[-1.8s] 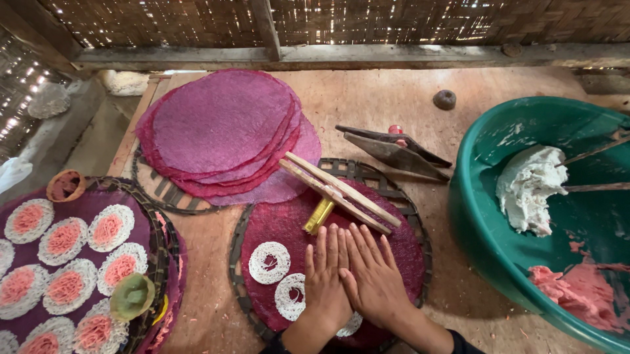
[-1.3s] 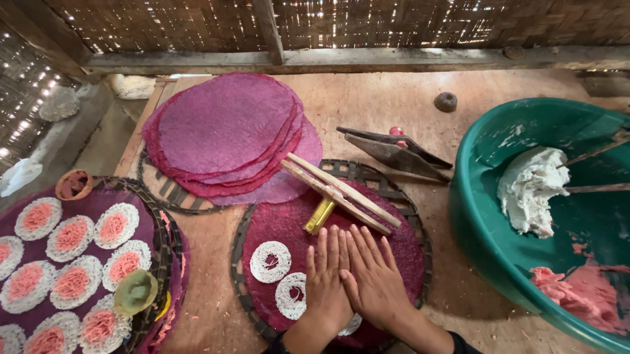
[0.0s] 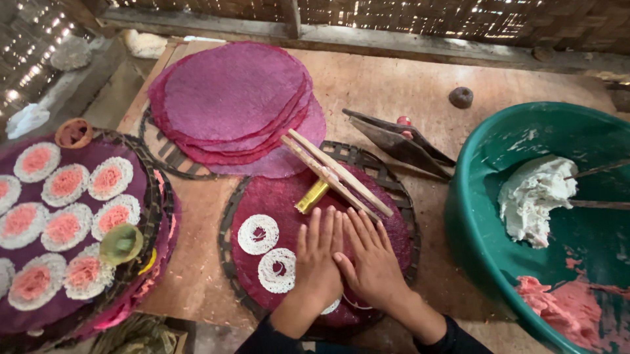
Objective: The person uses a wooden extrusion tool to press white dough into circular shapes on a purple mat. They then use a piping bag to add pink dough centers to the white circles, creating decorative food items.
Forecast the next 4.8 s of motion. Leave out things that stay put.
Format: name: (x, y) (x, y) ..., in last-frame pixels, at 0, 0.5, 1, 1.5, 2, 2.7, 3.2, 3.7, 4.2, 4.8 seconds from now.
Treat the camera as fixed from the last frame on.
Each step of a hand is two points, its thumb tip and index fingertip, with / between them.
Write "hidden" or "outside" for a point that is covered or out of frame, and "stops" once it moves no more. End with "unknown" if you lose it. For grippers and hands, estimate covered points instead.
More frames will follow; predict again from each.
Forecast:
wooden press half with brass barrel: (325, 183) (325, 183) (325, 183) (325, 183) (325, 183) (341, 238) (316, 268) (455, 327) (509, 306) (557, 218)
wooden press half with white plunger: (341, 172) (341, 172) (341, 172) (341, 172) (341, 172) (367, 224) (394, 351) outside outside (605, 155)
round woven tray with purple mat: (321, 238) (321, 238) (320, 238) (319, 252) (319, 253) (338, 228) stops
flat spatula with white dough: (598, 205) (598, 205) (598, 205) (598, 205) (598, 205) (598, 205) (598, 205) (598, 205) (598, 205) outside
left hand: (338, 256)/(336, 212) (261, 308)/(226, 288) (237, 284)/(213, 264) (238, 229)/(220, 217) (270, 198)/(242, 174) (295, 300)/(263, 240) (383, 275)/(368, 258) (449, 314)/(443, 293) (537, 324)/(528, 287) (613, 213)/(603, 190)
right hand: (339, 253)/(347, 215) (402, 198)/(412, 180) (413, 209)/(419, 203) (421, 300)/(425, 288) (390, 293)/(402, 279) (376, 295)/(392, 264) (533, 309)/(515, 242) outside outside (621, 219)/(621, 210)

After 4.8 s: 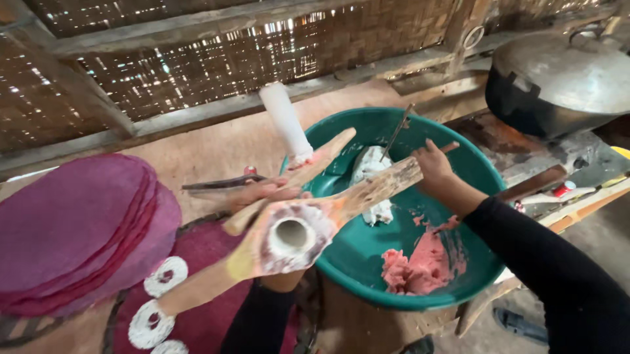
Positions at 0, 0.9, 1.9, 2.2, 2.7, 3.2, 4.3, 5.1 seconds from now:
wooden press half with brass barrel: (290, 236) (267, 173) outside outside outside (131, 332) (198, 283) (136, 323)
wooden press half with white plunger: (295, 172) (262, 137) (96, 308) outside outside (71, 298) (161, 269) (147, 292)
flat spatula with white dough: (438, 152) (421, 199) (385, 272) (310, 261) (290, 274) (263, 295) (407, 192) (407, 192)
long wooden spatula with pink dough: (527, 187) (527, 187) (527, 187) (527, 187) (527, 187) (527, 187) (400, 173) (499, 215)
left hand: (328, 208)/(308, 198) (319, 188)/(301, 181) (293, 257)/(273, 256) (220, 274)/(207, 278) (141, 297)/(117, 299) (162, 260)/(138, 278) (113, 291)/(84, 289) (104, 324)/(86, 304)
right hand: (408, 178)/(406, 171) (395, 201)/(393, 198) (425, 282)/(410, 274) (338, 280)/(321, 263) (342, 318)/(317, 284) (305, 336)/(292, 312) (396, 170)/(402, 170) (489, 225)/(497, 220)

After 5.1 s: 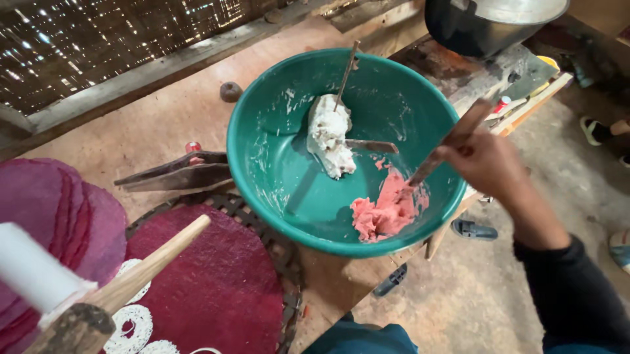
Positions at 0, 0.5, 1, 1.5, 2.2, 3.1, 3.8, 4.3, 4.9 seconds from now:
wooden press half with brass barrel: (74, 334) outside outside outside outside outside outside outside outside
wooden press half with white plunger: (79, 300) outside outside outside (189, 321) outside outside outside outside
long wooden spatula with pink dough: (450, 144) (397, 205) stops
left hand: (15, 352)/outside outside outside outside outside outside outside outside outside
right hand: (443, 155)/(450, 149) (295, 288)/(261, 314) outside/(195, 351) outside (225, 342)/(253, 345) outside outside/(251, 335) outside outside

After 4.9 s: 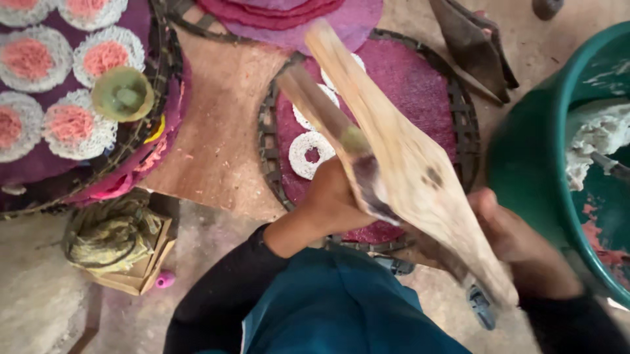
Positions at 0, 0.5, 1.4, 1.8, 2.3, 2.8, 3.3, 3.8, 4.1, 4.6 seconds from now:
wooden press half with brass barrel: (366, 182) (323, 173) (305, 167) (303, 161) (324, 164) (490, 162) (532, 167) (458, 143) (353, 160) (275, 181)
wooden press half with white plunger: (418, 177) (379, 170) (355, 152) (351, 145) (377, 163) (550, 177) (593, 179) (503, 157) (401, 161) (312, 162)
thin white ring mold: hidden hidden (343, 208) (344, 209) (294, 183) stops
left hand: (398, 212)/(400, 159) (375, 200)/(368, 161) (366, 189)/(352, 150) (363, 186)/(348, 146) (381, 198)/(372, 156) (427, 248)/(429, 234) (408, 268)/(409, 262) (282, 249)/(293, 240) (286, 167)/(227, 54) (134, 114)/(165, 133)
right hand: (493, 200)/(426, 234) (345, 237)/(346, 230) (344, 235)/(349, 184) (346, 238)/(347, 197) (427, 227)/(434, 187) (486, 249)/(481, 227) (520, 250)/(510, 227) (465, 225)/(460, 205) (416, 225)/(404, 195) (358, 174)/(373, 192)

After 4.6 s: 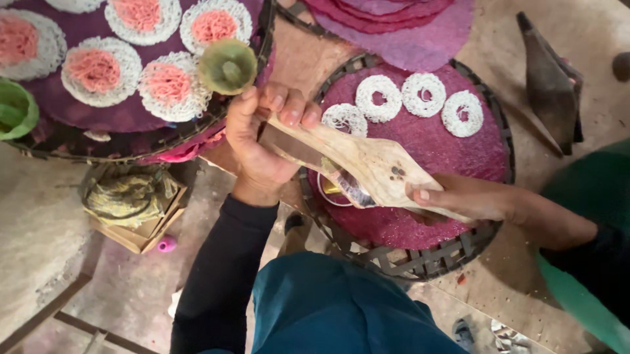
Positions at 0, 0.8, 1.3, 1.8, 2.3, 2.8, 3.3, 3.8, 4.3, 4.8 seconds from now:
wooden press half with brass barrel: (343, 182) (345, 183) (312, 186) (325, 169) (250, 197) (248, 197) (210, 189) (341, 209) (539, 291) (624, 313)
wooden press half with white plunger: (384, 172) (382, 168) (347, 172) (381, 158) (287, 157) (294, 160) (299, 158) (370, 185) outside outside
thin white ring mold: (338, 186) (338, 186) (340, 185) (342, 185) (344, 185) (342, 189) (408, 154) (422, 148) stops
left hand: (244, 89)/(265, 114) (255, 118)/(261, 131) (213, 122)/(229, 140) (387, 186)/(380, 134) (329, 177)/(323, 157) (335, 181)/(329, 157) (336, 169)/(331, 149) (390, 183)/(393, 149) (555, 270)/(575, 253) outside/(627, 326)
right hand: (419, 193)/(420, 214) (406, 190)/(449, 205) (378, 195)/(415, 205) (466, 153)/(431, 181) (341, 207)/(364, 160) (340, 211)/(363, 164) (400, 170)/(452, 137) (585, 227)/(613, 179) outside outside

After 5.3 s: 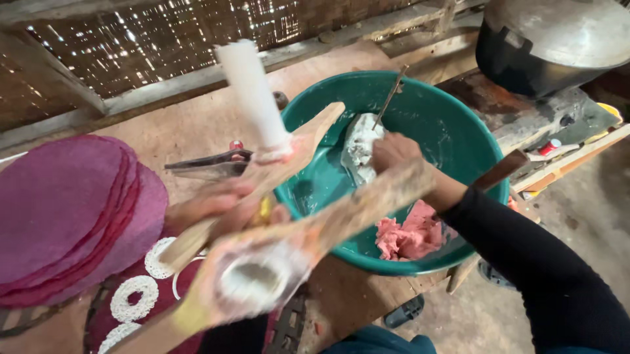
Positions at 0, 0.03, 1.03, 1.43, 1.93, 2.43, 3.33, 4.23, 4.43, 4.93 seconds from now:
wooden press half with brass barrel: (251, 277) (267, 259) (294, 205) (285, 222) (213, 303) (182, 294) (81, 294) outside outside outside
wooden press half with white plunger: (271, 162) (279, 156) (269, 148) (257, 147) (126, 236) (111, 271) (100, 234) outside (230, 305) outside
flat spatula with white dough: (394, 169) (397, 168) (409, 170) (393, 200) (344, 237) (263, 276) (349, 171) (376, 183) stops
left hand: (276, 217)/(305, 207) (276, 209)/(305, 199) (287, 178)/(278, 159) (305, 196)/(272, 173) (216, 238)/(174, 254) (181, 266)/(139, 271) (74, 267)/(109, 241) (18, 347)/(16, 316) outside/(36, 339) outside
right hand: (367, 171)/(370, 157) (377, 170)/(381, 157) (343, 165)/(342, 163) (406, 209)/(401, 199) (353, 263)/(341, 256) (299, 319)/(272, 288) (366, 188)/(371, 180) (238, 303)/(200, 327) (237, 308)/(227, 286) outside/(118, 335)

